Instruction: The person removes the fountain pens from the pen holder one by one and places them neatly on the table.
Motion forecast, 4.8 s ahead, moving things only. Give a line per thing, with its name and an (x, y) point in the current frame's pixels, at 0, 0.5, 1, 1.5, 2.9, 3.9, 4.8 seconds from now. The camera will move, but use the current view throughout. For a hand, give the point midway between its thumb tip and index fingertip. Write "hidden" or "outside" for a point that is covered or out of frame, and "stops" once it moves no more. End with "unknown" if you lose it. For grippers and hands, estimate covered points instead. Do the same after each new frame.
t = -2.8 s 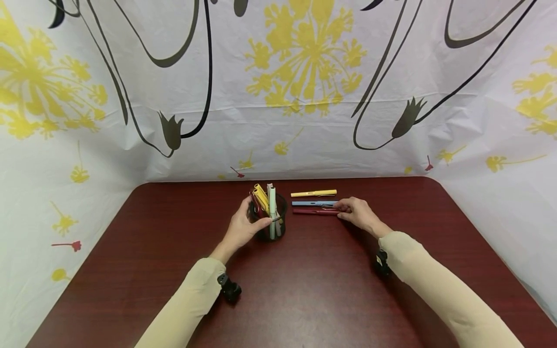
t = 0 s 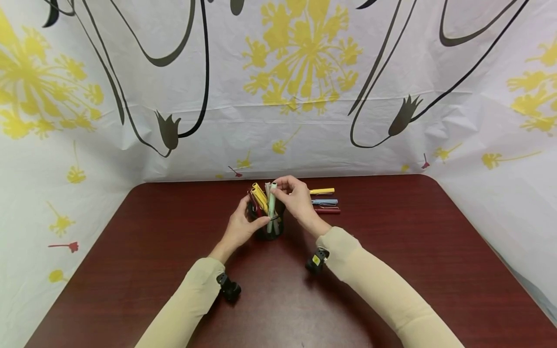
mint green fountain pen: (272, 208) (277, 195) (292, 184) (315, 182) (318, 212) (317, 219) (317, 219)
right hand: (277, 187) (292, 174) (316, 167) (344, 169) (343, 206) (344, 217) (344, 220)

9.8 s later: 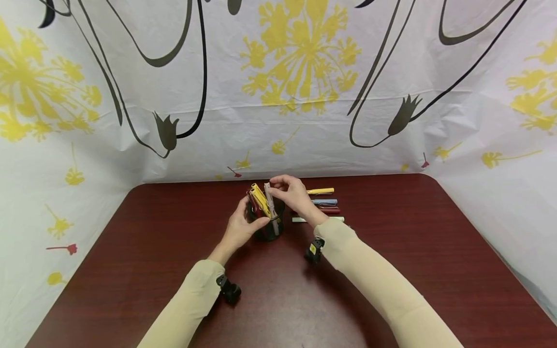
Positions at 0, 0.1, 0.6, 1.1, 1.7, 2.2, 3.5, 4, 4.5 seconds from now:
pale pink fountain pen: (272, 208) (272, 208) (272, 208) (276, 204) (285, 192) (305, 188) (319, 222) (319, 225) (319, 227)
right hand: (274, 186) (273, 186) (271, 187) (277, 183) (301, 168) (331, 175) (345, 215) (345, 220) (344, 226)

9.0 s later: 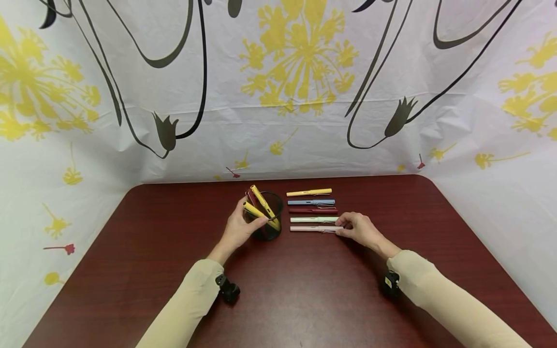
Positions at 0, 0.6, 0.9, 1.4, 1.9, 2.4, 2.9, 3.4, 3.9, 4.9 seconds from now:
yellow fountain pen: (260, 215) (260, 215) (260, 215) (260, 215) (261, 215) (255, 210) (264, 213) (276, 194) (295, 185) (322, 223)
right hand: (341, 229) (340, 221) (321, 209) (272, 200) (254, 205) (251, 207) (262, 197) (289, 177) (320, 170) (350, 214)

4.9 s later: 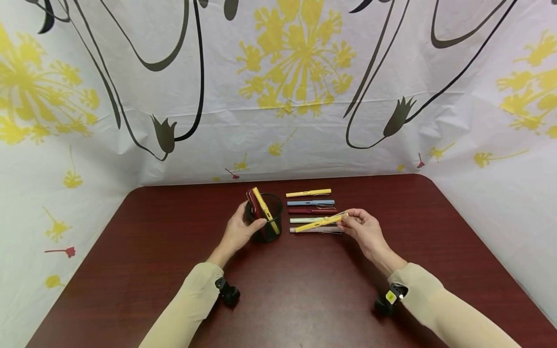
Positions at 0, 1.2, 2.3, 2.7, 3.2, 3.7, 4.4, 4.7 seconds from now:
yellow fountain pen: (321, 223) (318, 238) stops
right hand: (349, 215) (346, 239) (346, 242) (346, 241) stops

